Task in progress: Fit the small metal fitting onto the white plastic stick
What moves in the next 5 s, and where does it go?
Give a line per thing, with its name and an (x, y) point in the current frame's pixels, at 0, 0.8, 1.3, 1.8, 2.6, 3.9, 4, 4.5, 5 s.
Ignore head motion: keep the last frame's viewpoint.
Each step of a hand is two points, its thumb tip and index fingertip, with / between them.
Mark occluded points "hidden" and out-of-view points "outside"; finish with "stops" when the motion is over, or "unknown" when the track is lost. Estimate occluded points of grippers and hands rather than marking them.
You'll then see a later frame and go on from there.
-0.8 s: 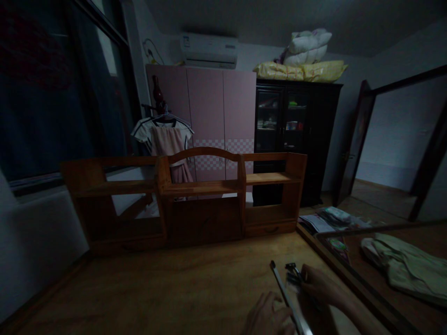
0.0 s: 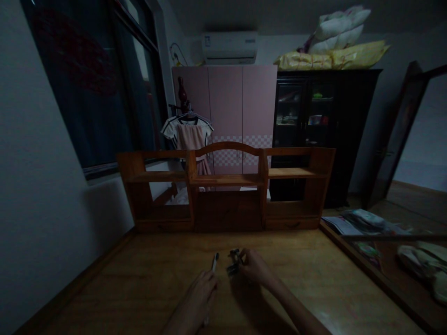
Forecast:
white toothbrush: (212, 279) (207, 295) (204, 305) stops
black and silver razor handle: (240, 260) (243, 251) (244, 249) (244, 248) (242, 247) (247, 250) (247, 250) (255, 241) (258, 241)
small razor blade cartridge: (234, 253) (235, 243) (236, 242) (234, 244) (232, 244) (237, 247) (236, 247) (235, 245) (238, 251)
left hand: (213, 287)/(221, 285) (231, 242)/(233, 244) (234, 245)/(235, 244) (231, 242)/(233, 243) (231, 242)/(234, 246) (225, 239)/(238, 245) (225, 239)/(238, 245) (233, 250)/(236, 243) (237, 251)/(238, 251)
right hand: (240, 264)/(240, 258) (246, 259)/(242, 250) (247, 255)/(243, 250) (246, 253)/(241, 251) (244, 252)/(240, 248) (244, 246)/(244, 256) (244, 246)/(245, 256) (254, 238)/(253, 247) (258, 237)/(255, 246)

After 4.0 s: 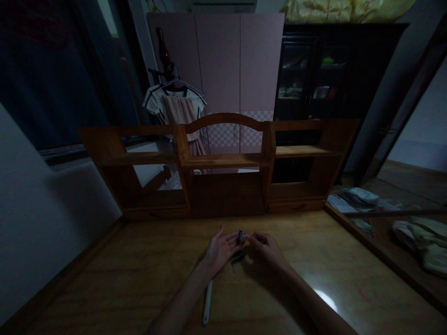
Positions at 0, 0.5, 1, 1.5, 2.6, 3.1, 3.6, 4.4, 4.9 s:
white toothbrush: (209, 292) (209, 292) (209, 292) (209, 292) (209, 292) (209, 280) (212, 232) (227, 225) (227, 229)
black and silver razor handle: (253, 239) (262, 229) (265, 229) (265, 231) (262, 232) (261, 232) (261, 228) (254, 234) (253, 234)
small razor blade cartridge: (240, 236) (238, 234) (243, 241) (241, 257) (240, 256) (236, 255) stops
left hand: (227, 228)/(242, 233) (236, 240)/(239, 231) (242, 243)/(243, 242) (241, 260)/(240, 260) (240, 264)/(238, 254) (218, 265)/(217, 258) (216, 240)/(214, 240) (222, 236)/(226, 222) (223, 238)/(227, 224)
right hand: (250, 236)/(250, 246) (261, 226)/(259, 236) (266, 225)/(261, 234) (266, 227)/(261, 235) (264, 229)/(258, 236) (262, 231)/(259, 234) (259, 233)/(259, 226) (256, 231)/(248, 237) (256, 231)/(248, 237)

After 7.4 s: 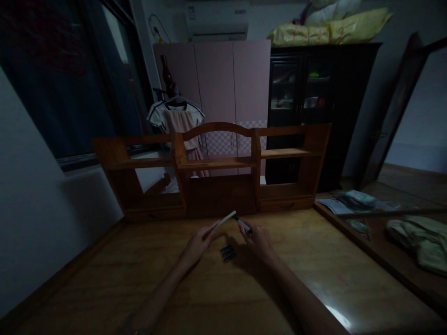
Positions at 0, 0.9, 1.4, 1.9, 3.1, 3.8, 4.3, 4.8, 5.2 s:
black and silver razor handle: (244, 227) (245, 261) hidden hidden (243, 229) (245, 228) (247, 224) (243, 231) (244, 231)
left hand: (216, 232)/(219, 221) (210, 227)/(212, 216) (210, 229)/(212, 217) (210, 228)/(213, 217) (216, 231)/(220, 226) stops
right hand: (242, 226)/(240, 221) (257, 310)/(246, 258) unknown

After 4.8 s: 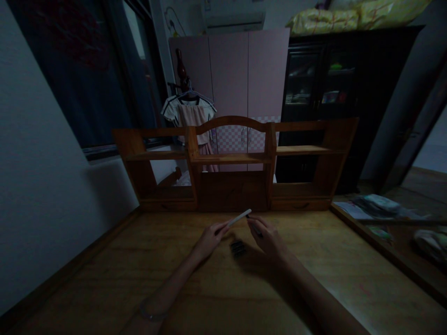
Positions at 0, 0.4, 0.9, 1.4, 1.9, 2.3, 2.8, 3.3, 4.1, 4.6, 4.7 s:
black and silver razor handle: (256, 228) (257, 228) (263, 221) (262, 223) (259, 225) (264, 223) (260, 225) (260, 225) (265, 219) (263, 223) (265, 219)
right hand: (254, 226)/(247, 221) (254, 225)/(248, 220) (260, 220)/(255, 215) (259, 221)/(254, 216) (256, 225)/(249, 220) (259, 221)/(254, 216) (257, 224)/(251, 218) (257, 223)/(252, 219) (260, 221)/(255, 217) stops

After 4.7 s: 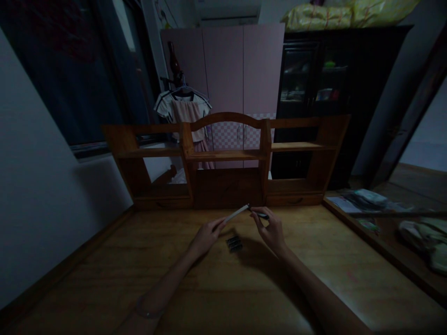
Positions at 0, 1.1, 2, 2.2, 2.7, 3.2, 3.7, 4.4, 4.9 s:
black and silver razor handle: (261, 214) (261, 215) (257, 220) (261, 217) (259, 218) (256, 220) stops
right hand: (255, 216)/(252, 212) (256, 215)/(252, 212) (253, 219)/(248, 214) (255, 217)/(250, 212) (254, 218)/(249, 213) (253, 219)/(247, 214) (249, 222)/(244, 217) (252, 222)/(247, 215) (252, 222)/(247, 215)

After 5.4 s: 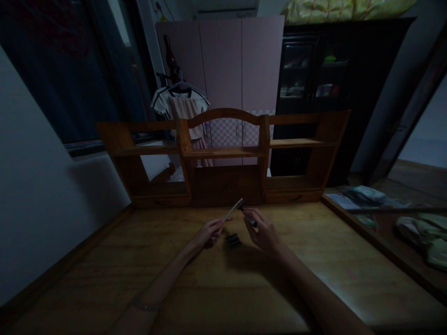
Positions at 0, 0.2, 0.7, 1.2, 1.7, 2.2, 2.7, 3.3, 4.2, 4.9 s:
black and silver razor handle: (251, 221) (260, 215) (258, 215) (256, 217) (259, 215) (251, 220) (251, 218) stops
left hand: (223, 221)/(230, 219) (223, 221)/(230, 220) (224, 221)/(231, 220) (223, 221)/(230, 219) (224, 221)/(230, 219) (222, 219)/(230, 219) (224, 220)/(231, 220) (223, 220)/(230, 220) (224, 219)/(226, 216) (219, 216)/(221, 214)

